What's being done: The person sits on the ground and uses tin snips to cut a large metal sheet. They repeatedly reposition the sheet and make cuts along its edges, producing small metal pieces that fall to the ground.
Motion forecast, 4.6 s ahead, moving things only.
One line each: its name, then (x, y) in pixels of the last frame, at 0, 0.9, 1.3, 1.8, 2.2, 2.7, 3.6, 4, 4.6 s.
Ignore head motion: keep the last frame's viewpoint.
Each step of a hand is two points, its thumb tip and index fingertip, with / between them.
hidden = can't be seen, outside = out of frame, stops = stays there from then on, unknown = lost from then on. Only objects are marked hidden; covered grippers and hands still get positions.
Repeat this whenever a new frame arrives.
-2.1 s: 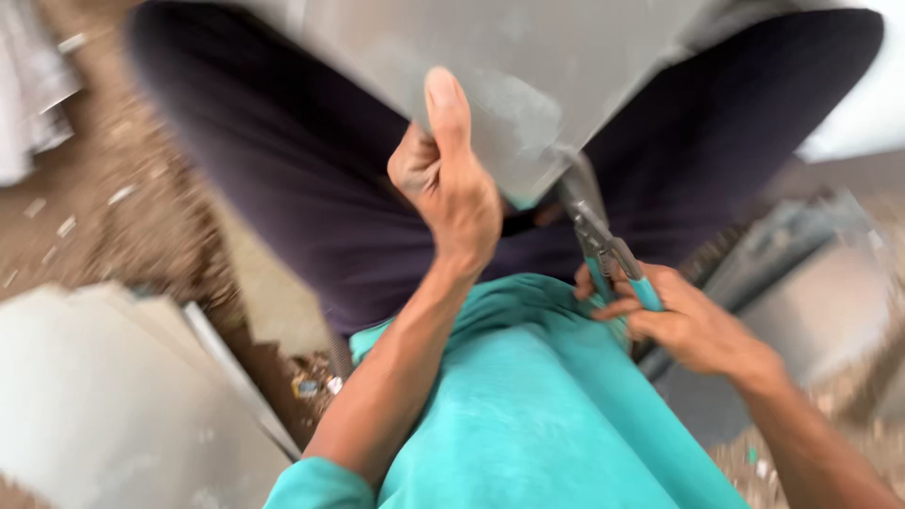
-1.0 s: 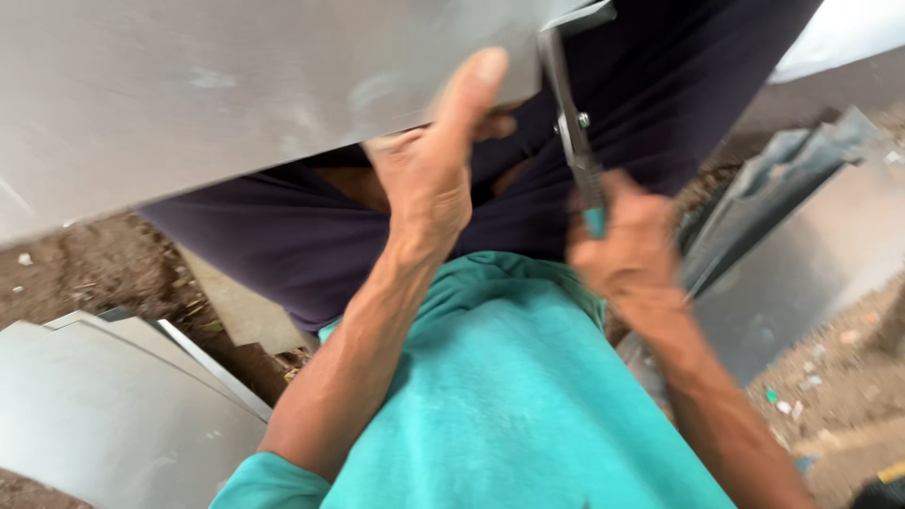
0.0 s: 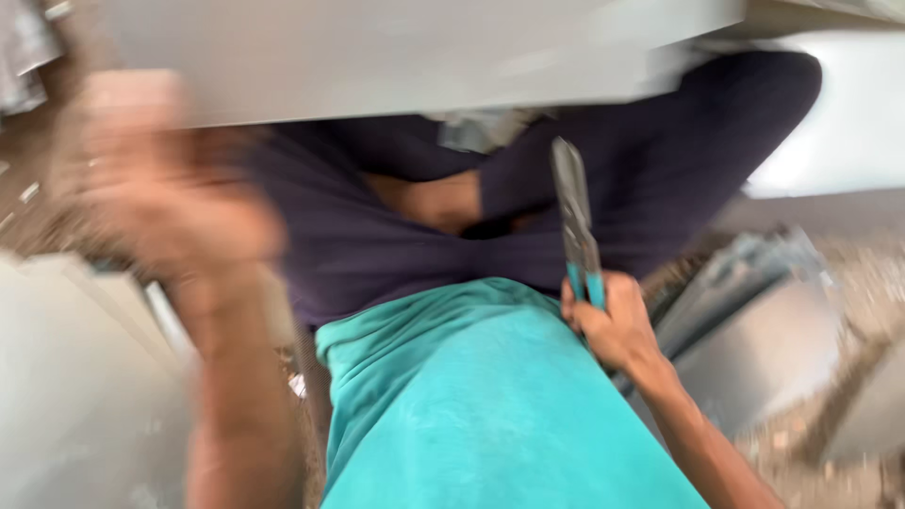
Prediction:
tin snips with teal handles: (578, 233) (519, 189) (548, 207) (627, 205) (640, 189) (693, 212) (501, 201) (489, 195) (542, 199)
large gray metal sheet: (396, 54) (539, 60) (559, 68) (422, 70) (425, 76) (419, 55) (541, 49) (517, 55) (591, 53)
left hand: (135, 21)/(192, 86) (427, 135)/(434, 131) (451, 29)/(453, 58) (623, 131)/(623, 119) (623, 136)/(618, 120) (682, 131)/(666, 120) (380, 133)/(389, 118) (402, 132)/(404, 121) (428, 28)/(450, 80)
right hand: (579, 300)/(568, 298) (539, 285)/(513, 267) (584, 295)/(555, 278) (596, 301)/(576, 240) (607, 271)/(590, 258) (646, 276)/(638, 267) (520, 320)/(483, 271) (511, 308)/(477, 262) (576, 291)/(551, 275)

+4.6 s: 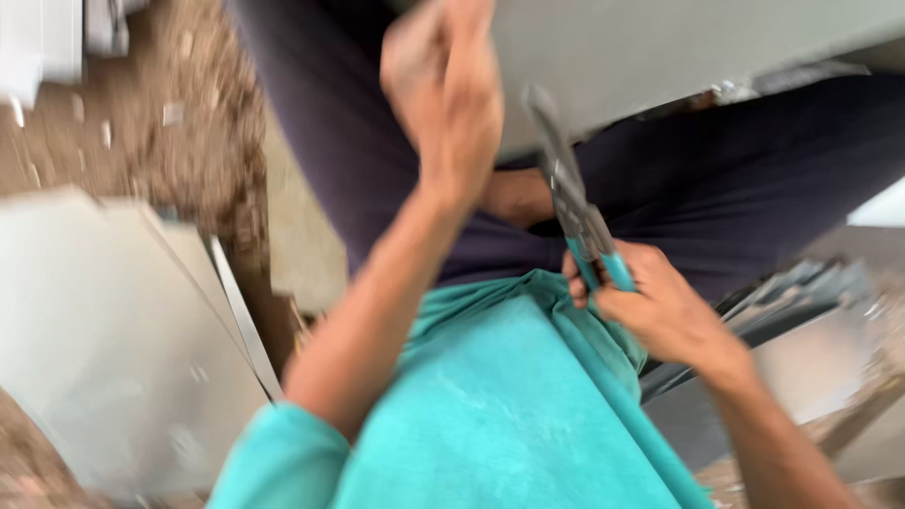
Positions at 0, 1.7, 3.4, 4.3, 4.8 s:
tin snips with teal handles: (573, 201) (626, 197) (551, 171) (678, 180) (641, 200)
large gray metal sheet: (651, 49) (414, 46) (582, 62) (490, 9) outside
left hand: (470, 10)/(488, 69) (333, 35)/outside outside/(481, 31) (686, 119)/(679, 102) (686, 67)/(652, 64)
right hand: (600, 302)/(574, 282) (627, 272)/(621, 267) (579, 275)/(554, 260) (640, 279)/(624, 235) (661, 264)/(663, 255)

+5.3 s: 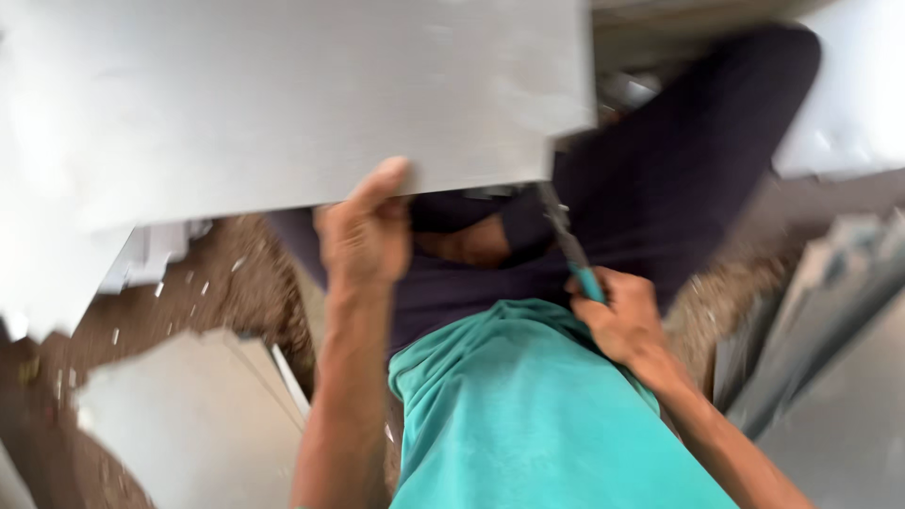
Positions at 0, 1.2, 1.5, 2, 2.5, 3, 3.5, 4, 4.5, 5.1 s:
tin snips with teal handles: (566, 238) (620, 221) (631, 217) (534, 239) (496, 210) (527, 206) (620, 202) (622, 197) (675, 214) (571, 236)
large gray metal sheet: hidden outside (507, 24) (477, 65) (441, 91) (460, 95) (387, 137) (404, 145) (403, 124) (533, 103)
left hand: (414, 154)/(410, 143) outside (423, 120)/(366, 91) (384, 178)/(393, 168) (389, 176)/(400, 170) (351, 62)/(366, 125) (571, 143)/(572, 133) (585, 147)/(585, 130) (618, 117)/(614, 115) (405, 178)/(410, 169)
right hand: (580, 302)/(572, 289) (605, 291)/(584, 281) (613, 289)/(599, 279) (571, 336)/(533, 293) (519, 309)/(495, 267) (556, 297)/(555, 295) (609, 310)/(581, 256) (603, 289)/(586, 267) (653, 275)/(643, 269) (593, 319)/(571, 304)

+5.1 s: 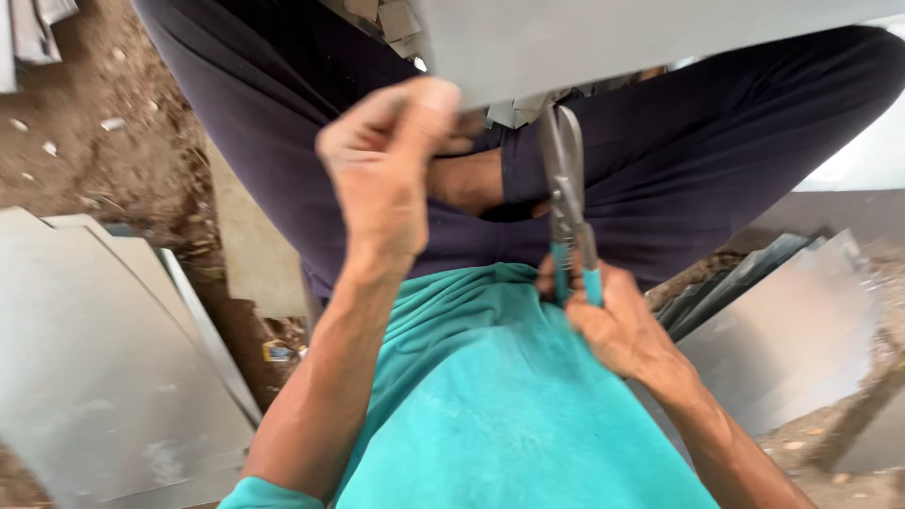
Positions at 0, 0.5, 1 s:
tin snips with teal handles: (568, 209) (543, 171) (550, 184)
large gray metal sheet: (622, 40) (604, 35) hidden
left hand: (416, 97)/(423, 84) (455, 104)/(466, 95) unknown
right hand: (575, 305)/(550, 282) (550, 293)/(518, 241) (572, 288)/(555, 279)

